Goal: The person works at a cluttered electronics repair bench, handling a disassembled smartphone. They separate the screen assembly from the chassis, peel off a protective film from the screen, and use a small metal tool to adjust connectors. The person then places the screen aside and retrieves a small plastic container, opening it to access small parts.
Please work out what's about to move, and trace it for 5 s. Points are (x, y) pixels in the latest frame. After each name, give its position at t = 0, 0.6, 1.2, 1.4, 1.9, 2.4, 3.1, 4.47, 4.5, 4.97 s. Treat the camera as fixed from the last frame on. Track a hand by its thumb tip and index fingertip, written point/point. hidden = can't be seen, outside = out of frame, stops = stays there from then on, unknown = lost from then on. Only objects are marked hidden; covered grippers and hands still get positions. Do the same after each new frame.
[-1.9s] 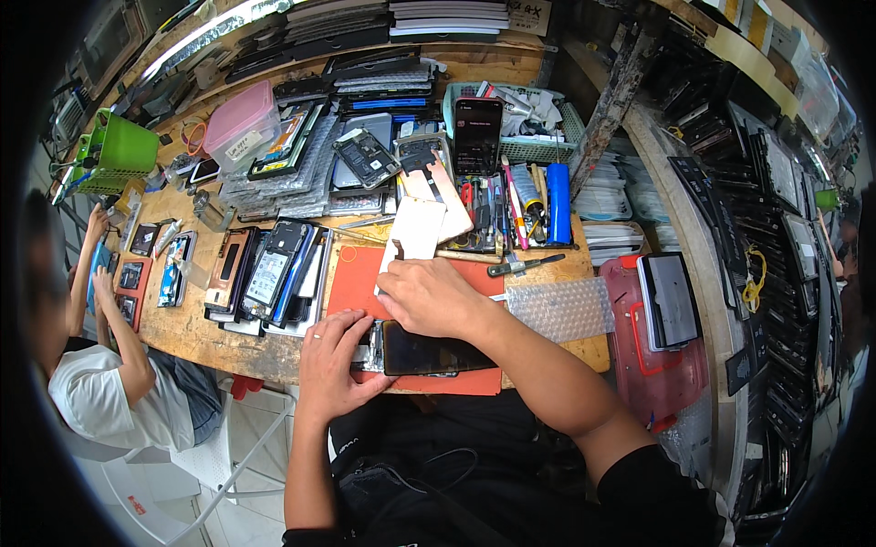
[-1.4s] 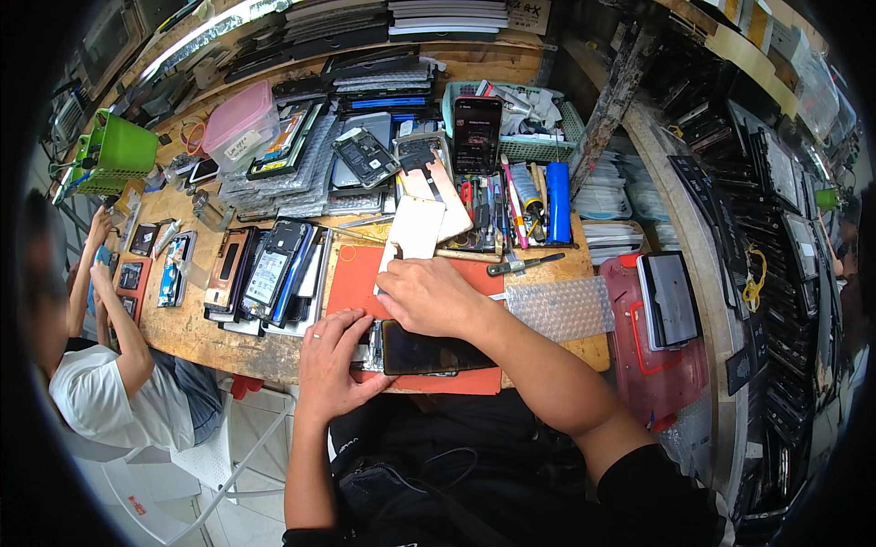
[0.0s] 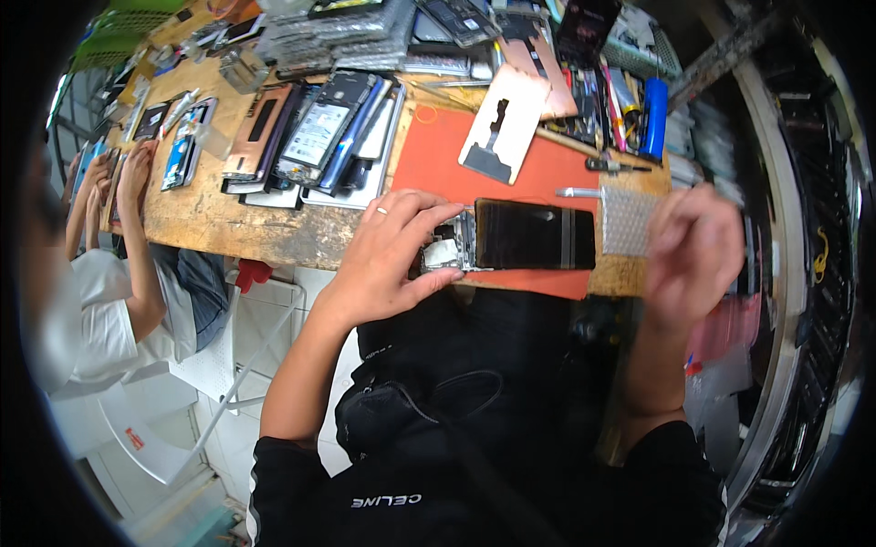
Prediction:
opened smartphone chassis: (474, 242) (484, 254) (487, 255) (488, 258) (488, 257) (483, 260) stops
left hand: (453, 281)/(456, 206) (446, 289)/(438, 239) (451, 291)/(453, 263) (454, 291)/(453, 264) stops
right hand: (699, 221)/(675, 200) (470, 290)/(452, 280) (477, 284)/(469, 293) (477, 284)/(472, 295) (477, 286)/(472, 297) (473, 289)/(467, 297) stops

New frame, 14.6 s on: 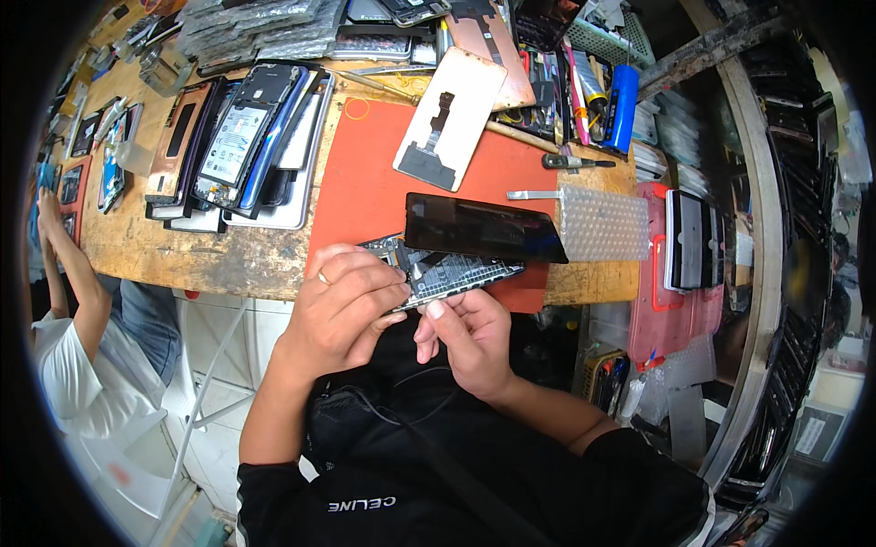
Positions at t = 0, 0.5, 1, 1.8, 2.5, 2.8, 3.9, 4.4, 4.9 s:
opened smartphone chassis: (435, 273) (434, 273) (434, 273) (435, 269) (432, 268) (433, 269) (414, 249) stops
right hand: (431, 307)/(422, 313) (423, 309)/(418, 318) (422, 307)/(417, 316) (422, 302)/(417, 313) (421, 300)/(414, 307) (421, 299)/(413, 306) (305, 472)/(305, 444) (391, 493)/(388, 469) (473, 485)/(470, 463)

